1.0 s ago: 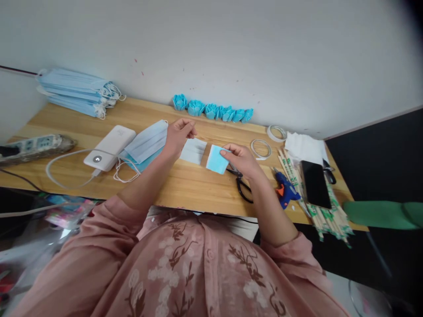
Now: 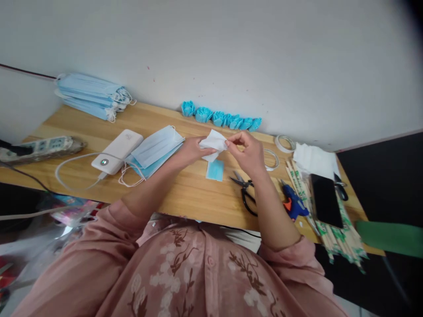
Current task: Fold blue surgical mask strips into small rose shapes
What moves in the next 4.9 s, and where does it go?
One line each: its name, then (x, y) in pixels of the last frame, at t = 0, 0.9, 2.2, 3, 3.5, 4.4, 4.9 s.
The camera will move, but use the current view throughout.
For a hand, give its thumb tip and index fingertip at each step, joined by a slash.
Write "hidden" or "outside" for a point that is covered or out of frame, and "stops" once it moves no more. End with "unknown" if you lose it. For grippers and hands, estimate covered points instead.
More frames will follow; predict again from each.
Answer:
blue and white folded mask piece: (213, 144) (219, 141) (218, 148) (219, 157) (222, 160) (225, 158) (226, 157)
left hand: (218, 150)/(214, 141) (213, 137)/(212, 138) (209, 138)/(202, 142) (215, 148)/(210, 156) (218, 152)/(217, 157) stops
right hand: (228, 142)/(229, 144) (240, 143)/(236, 137) (224, 157)/(224, 160) (221, 154)/(216, 152) (221, 152)/(219, 146) (224, 150)/(225, 154) (225, 150)/(223, 149)

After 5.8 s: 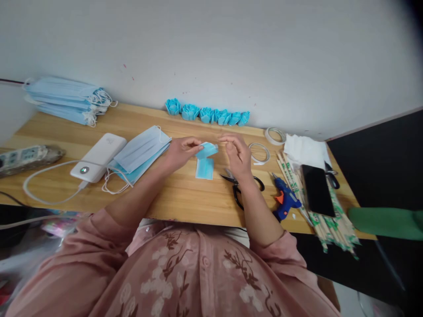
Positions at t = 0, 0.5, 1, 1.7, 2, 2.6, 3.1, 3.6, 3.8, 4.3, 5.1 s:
blue and white folded mask piece: (207, 150) (208, 150) (207, 150) (203, 142) (209, 145) (208, 146) (209, 146) (209, 148) (212, 150) (210, 152) (211, 157)
left hand: (204, 148)/(201, 151) (205, 148)/(202, 150) (204, 147)/(201, 150) (200, 141)/(197, 142) (206, 146)/(203, 148) (206, 146)/(200, 148) (207, 146)/(202, 147) (206, 146)/(202, 149) (208, 149)/(203, 153) (207, 150)/(203, 152) (207, 155)/(202, 161)
right hand: (225, 144)/(216, 144) (229, 146)/(213, 148) (219, 148)/(213, 154) (216, 145)/(221, 134) (203, 153)/(208, 143) (216, 144)/(218, 147) (219, 142)/(218, 145) (208, 146)/(212, 145) (209, 145)/(219, 155) (211, 145)/(219, 156) (205, 151)/(205, 152)

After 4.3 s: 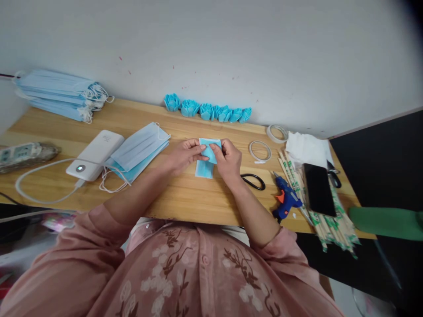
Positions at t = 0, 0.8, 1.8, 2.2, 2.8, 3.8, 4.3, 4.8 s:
blue and white folded mask piece: (210, 150) (211, 156) (212, 157) (203, 144) (205, 147) (202, 142) (193, 136) (205, 148)
left hand: (207, 148)/(203, 150) (207, 153)/(202, 159) (210, 156)/(216, 143) (206, 144)/(207, 134) (207, 146)/(206, 133) (205, 142)/(199, 141) (196, 132)/(192, 133) (209, 147)/(207, 136)
right hand: (212, 143)/(220, 154) (206, 149)/(206, 150) (205, 148)/(205, 153) (211, 143)/(216, 128) (210, 148)/(211, 148) (208, 147)/(210, 149) (213, 144)/(213, 146) (209, 143)/(212, 148)

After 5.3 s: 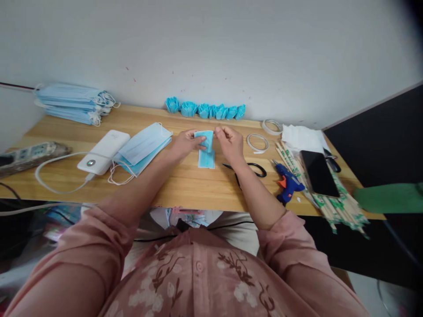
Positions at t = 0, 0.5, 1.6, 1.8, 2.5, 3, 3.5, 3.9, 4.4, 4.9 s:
blue and white folded mask piece: (205, 140) (199, 134) (198, 131) (197, 132) (197, 132) (197, 133) (198, 134) (202, 136) stops
black-handled scissors: (244, 173) (244, 173) (233, 168) (227, 166) (225, 161) stops
left hand: (209, 137)/(204, 137) (201, 129)/(199, 131) (196, 129)/(194, 130) (196, 128)/(194, 129) (195, 130)/(195, 130) (196, 132)/(196, 131) (198, 133)/(198, 132) (202, 134)/(202, 135) stops
right hand: (217, 127)/(216, 137) (254, 166)/(251, 160) (228, 163)/(213, 162) (223, 158)/(211, 162) (221, 154)/(209, 158) (220, 155)/(208, 159) (220, 154)/(208, 158) (221, 150)/(210, 156) stops

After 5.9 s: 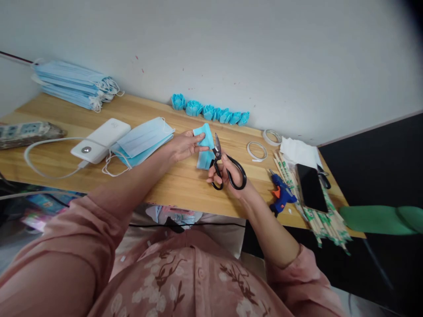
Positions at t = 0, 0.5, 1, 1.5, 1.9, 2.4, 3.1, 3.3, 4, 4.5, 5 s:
blue and white folded mask piece: (204, 137) (207, 140) (208, 139) (208, 139) (206, 139) (207, 142) (209, 144) (209, 144) (209, 144) (195, 123) (189, 120)
black-handled scissors: (224, 165) (224, 159) (228, 159) (228, 158) (227, 159) (226, 159) (228, 158) (228, 157) (228, 158) (246, 152) (251, 181)
left hand: (207, 135)/(209, 134) (210, 136)/(210, 139) (212, 137)/(212, 139) (211, 137)/(210, 140) (211, 136)/(209, 140) (213, 138)/(212, 145) (215, 140)/(215, 147) (215, 141)/(215, 146) (215, 140)/(214, 144) (196, 116)/(197, 121) (195, 114)/(194, 120)
right hand: (222, 154)/(210, 155) (223, 147)/(209, 144) (226, 150)/(216, 140) (225, 150)/(216, 141) (223, 151)/(217, 141) (225, 154)/(211, 144) (227, 151)/(217, 142) (227, 152)/(217, 141) (228, 151)/(217, 141) (253, 142)/(235, 144) (246, 182)/(245, 169)

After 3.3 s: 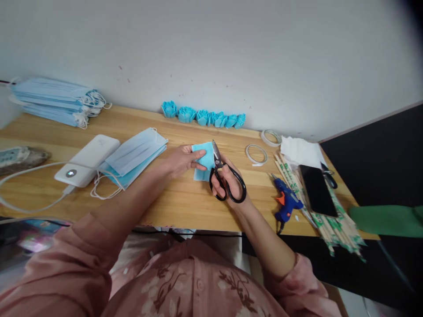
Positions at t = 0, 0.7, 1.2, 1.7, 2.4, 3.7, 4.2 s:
blue and white folded mask piece: (204, 155) (204, 155) (186, 133) (180, 131) (197, 151) (197, 152) (190, 145)
black-handled scissors: (224, 173) (223, 174) (244, 170) (253, 195) (259, 190) stops
left hand: (209, 153)/(210, 156) (209, 152)/(209, 155) (187, 127)/(188, 131) (185, 125)/(185, 131) (203, 146)/(199, 149) (201, 144)/(200, 148) (195, 134)/(193, 141)
right hand: (223, 165)/(212, 151) (223, 164)/(212, 150) (250, 152)/(231, 153) (247, 191)/(245, 176) (206, 165)/(210, 162) (212, 158)/(209, 158) (225, 149)/(219, 146)

